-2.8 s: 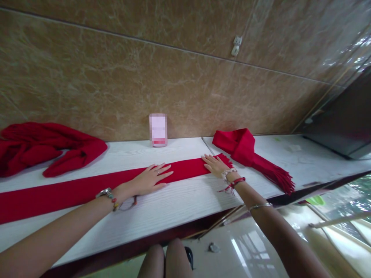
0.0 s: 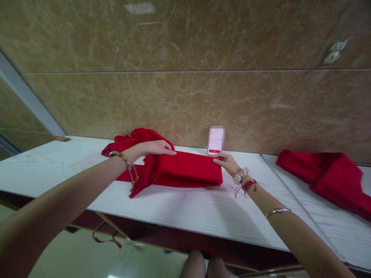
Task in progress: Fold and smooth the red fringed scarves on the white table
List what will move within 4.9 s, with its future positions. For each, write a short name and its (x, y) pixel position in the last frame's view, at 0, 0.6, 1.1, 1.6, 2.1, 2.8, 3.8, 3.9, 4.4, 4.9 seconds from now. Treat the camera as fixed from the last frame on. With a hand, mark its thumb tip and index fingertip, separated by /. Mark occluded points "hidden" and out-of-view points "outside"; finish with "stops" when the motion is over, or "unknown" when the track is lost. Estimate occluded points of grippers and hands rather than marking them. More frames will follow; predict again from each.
red fringed scarf: (177, 170) (196, 159) (173, 176) (182, 177) (181, 178) (179, 179) (177, 172) (176, 171) (175, 172) (170, 172)
left hand: (176, 156)/(171, 158) (177, 149)/(171, 151) (160, 163)/(158, 164) (175, 175)/(180, 170) (174, 175)/(180, 170) (172, 173)/(177, 167) (196, 185)/(204, 182) (191, 184)/(204, 182) (187, 184)/(203, 184) (187, 187)/(203, 189)
right hand: (211, 161)/(211, 161) (221, 143)/(219, 146) (225, 178)/(219, 173) (253, 169)/(256, 172) (256, 160)/(256, 162) (256, 185)/(253, 177) (277, 200)/(261, 190) (282, 198)/(263, 190) (292, 202)/(269, 189) (290, 209)/(270, 196)

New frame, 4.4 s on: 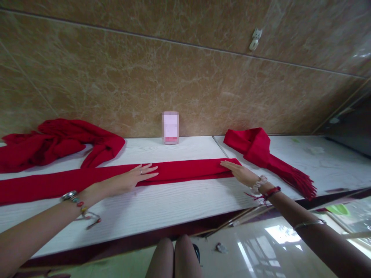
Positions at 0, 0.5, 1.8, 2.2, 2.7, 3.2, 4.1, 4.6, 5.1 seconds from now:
red fringed scarf: (119, 171) (112, 173) (109, 176) (146, 174) (134, 175) (145, 173) (138, 172) (142, 172) (148, 170)
left hand: (139, 180)/(158, 176) (139, 184)/(158, 181) (154, 184)/(163, 174) (131, 189)/(141, 177) (108, 191)/(119, 178) (72, 188)/(80, 175) outside/(21, 196) outside/(8, 193) (31, 193)/(53, 178)
right hand: (232, 171)/(218, 164) (231, 177)/(218, 171) (201, 174)/(196, 165) (215, 166)/(208, 160) (149, 176)/(144, 168) (105, 183)/(101, 173) (105, 193)/(97, 181) (106, 191)/(97, 182) (108, 193)/(102, 180)

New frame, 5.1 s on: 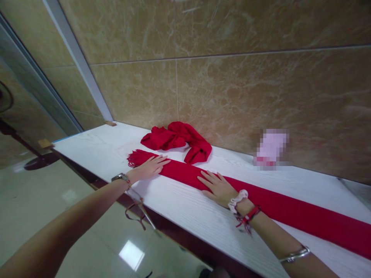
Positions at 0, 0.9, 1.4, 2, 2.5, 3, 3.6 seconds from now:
red fringed scarf: (239, 188) (206, 181) (206, 180) (207, 181) (237, 189) (236, 192) (210, 181)
left hand: (160, 166)/(168, 161) (118, 152)/(126, 147) (132, 166)/(143, 156) (115, 153)/(125, 149) (148, 168)/(154, 162) (216, 185)/(225, 181) (245, 207)/(256, 203)
right hand: (202, 192)/(197, 178) (210, 196)/(207, 182) (210, 196)/(206, 182) (210, 196)/(207, 182) (210, 196)/(206, 182) (272, 204)/(264, 190) (351, 231)/(345, 221)

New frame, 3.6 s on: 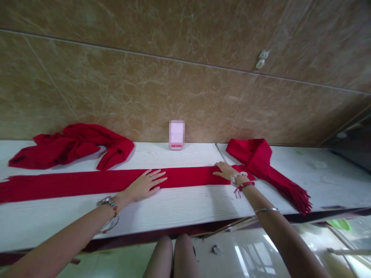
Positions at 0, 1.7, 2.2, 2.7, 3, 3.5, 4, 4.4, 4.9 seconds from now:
red fringed scarf: (128, 180) (122, 178) (123, 177) (122, 178) (122, 178) (137, 174) (176, 168) (171, 169) (149, 173)
left hand: (158, 188)/(167, 180) (182, 168)/(185, 171) (189, 168)/(188, 159) (189, 169)/(189, 158) (184, 176)/(181, 164) (197, 185)/(195, 169) (174, 183)/(177, 173) (161, 184)/(166, 174) (126, 185)/(135, 174)

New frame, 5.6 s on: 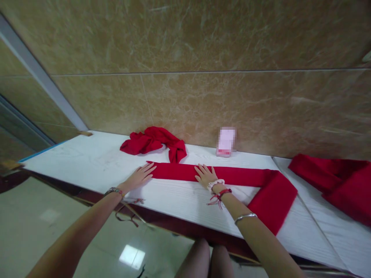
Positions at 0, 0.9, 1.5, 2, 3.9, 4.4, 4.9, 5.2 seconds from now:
red fringed scarf: (223, 175) (212, 174) (221, 175) (254, 178) (256, 181) (257, 180) (255, 187) (257, 192)
left hand: (151, 175)/(155, 168) (169, 171)/(169, 164) (193, 157)/(197, 151) (243, 192)/(248, 194) (254, 190)/(255, 192) (266, 194)/(262, 188) (247, 193)/(249, 179) (247, 190)/(268, 188)

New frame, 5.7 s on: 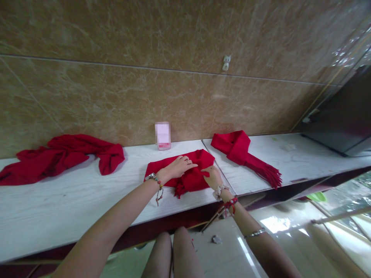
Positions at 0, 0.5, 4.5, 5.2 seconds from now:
red fringed scarf: (190, 173) (187, 170) (180, 167) (186, 172)
left hand: (185, 170)/(195, 169) (176, 179)/(184, 178) (165, 169)/(171, 162) (179, 178)/(180, 168)
right hand: (203, 176)/(199, 172) (199, 175)/(196, 172) (189, 166)/(188, 166) (198, 164)/(198, 158)

